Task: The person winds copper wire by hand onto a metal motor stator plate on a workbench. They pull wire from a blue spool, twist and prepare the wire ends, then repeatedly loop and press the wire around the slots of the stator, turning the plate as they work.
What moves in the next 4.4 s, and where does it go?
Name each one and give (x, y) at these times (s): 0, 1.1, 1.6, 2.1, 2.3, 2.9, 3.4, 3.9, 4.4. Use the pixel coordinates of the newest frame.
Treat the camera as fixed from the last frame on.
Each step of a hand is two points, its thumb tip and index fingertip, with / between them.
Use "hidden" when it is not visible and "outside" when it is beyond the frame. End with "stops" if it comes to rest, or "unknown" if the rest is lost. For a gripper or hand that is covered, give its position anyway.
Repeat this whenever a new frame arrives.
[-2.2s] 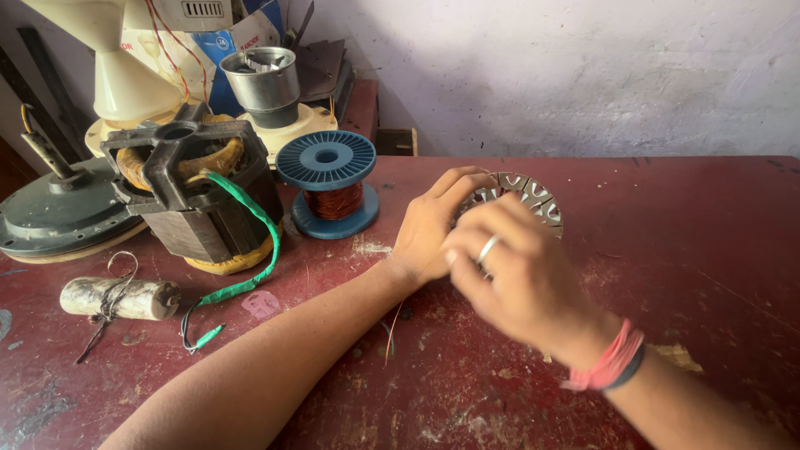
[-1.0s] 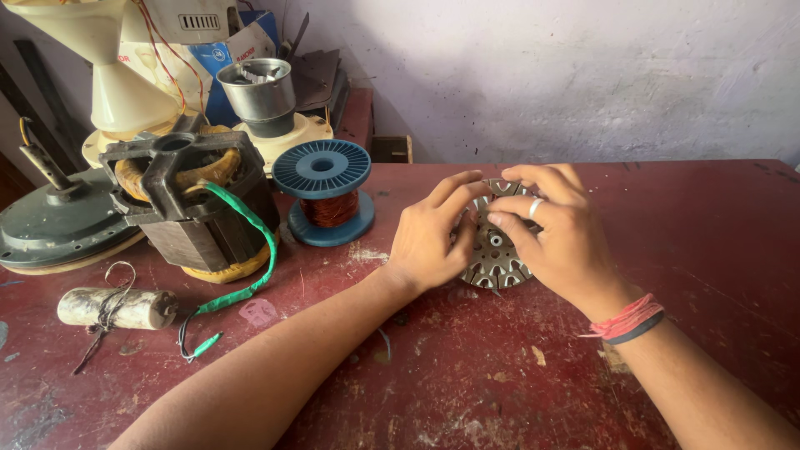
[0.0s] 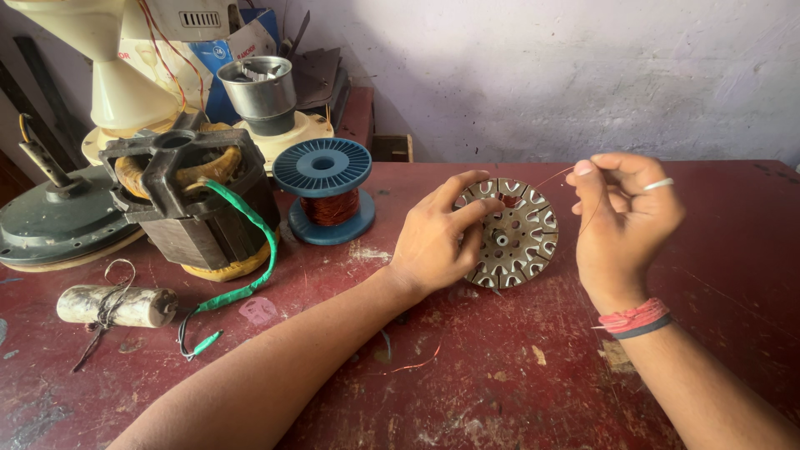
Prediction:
thin copper wire strand: (572, 169) (510, 182) (529, 177) (506, 188) (512, 192) (483, 214) (426, 267) (412, 270) (404, 277)
left hand: (473, 228)/(497, 207) (475, 220)/(495, 157) (475, 222)/(506, 162) (476, 222)/(500, 170) (476, 222)/(495, 172) (475, 212)/(489, 195) (473, 182)/(490, 203) (487, 192)/(496, 175) (493, 209)/(500, 175)
right hand: (583, 166)/(594, 162) (515, 188)/(512, 172) (527, 183)/(527, 170) (507, 195)/(512, 179) (516, 195)/(519, 188) (486, 215)/(491, 217) (428, 276)/(437, 273) (422, 280)/(427, 281) (417, 284)/(422, 288)

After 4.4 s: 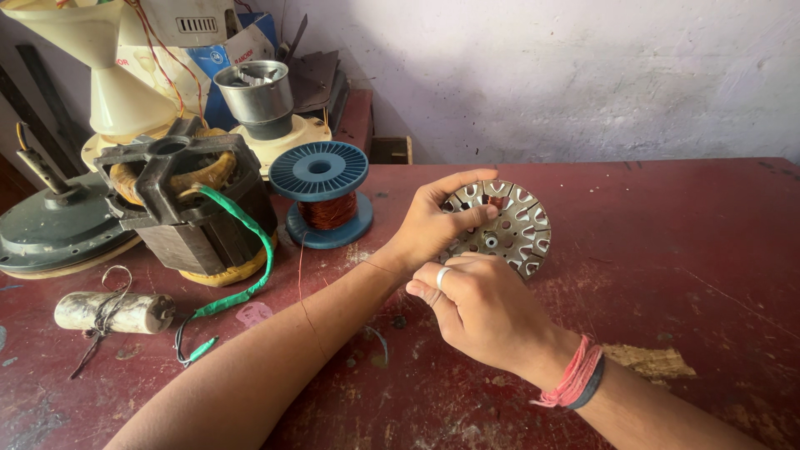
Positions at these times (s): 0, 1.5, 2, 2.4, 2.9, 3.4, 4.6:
thin copper wire strand: (402, 280) (418, 338) (453, 243) (483, 216) (475, 216) (468, 235) (489, 215)
left hand: (492, 210)/(499, 176) (494, 202)/(493, 182) (490, 200)/(495, 176) (477, 184)/(494, 177) (465, 172)/(493, 178) (479, 184)/(494, 178) (465, 182)/(492, 179)
right hand: (415, 288)/(420, 291) outside (477, 248)/(455, 241) (489, 222)/(488, 207) (476, 222)/(476, 209) (466, 234)/(484, 249) (491, 221)/(481, 208)

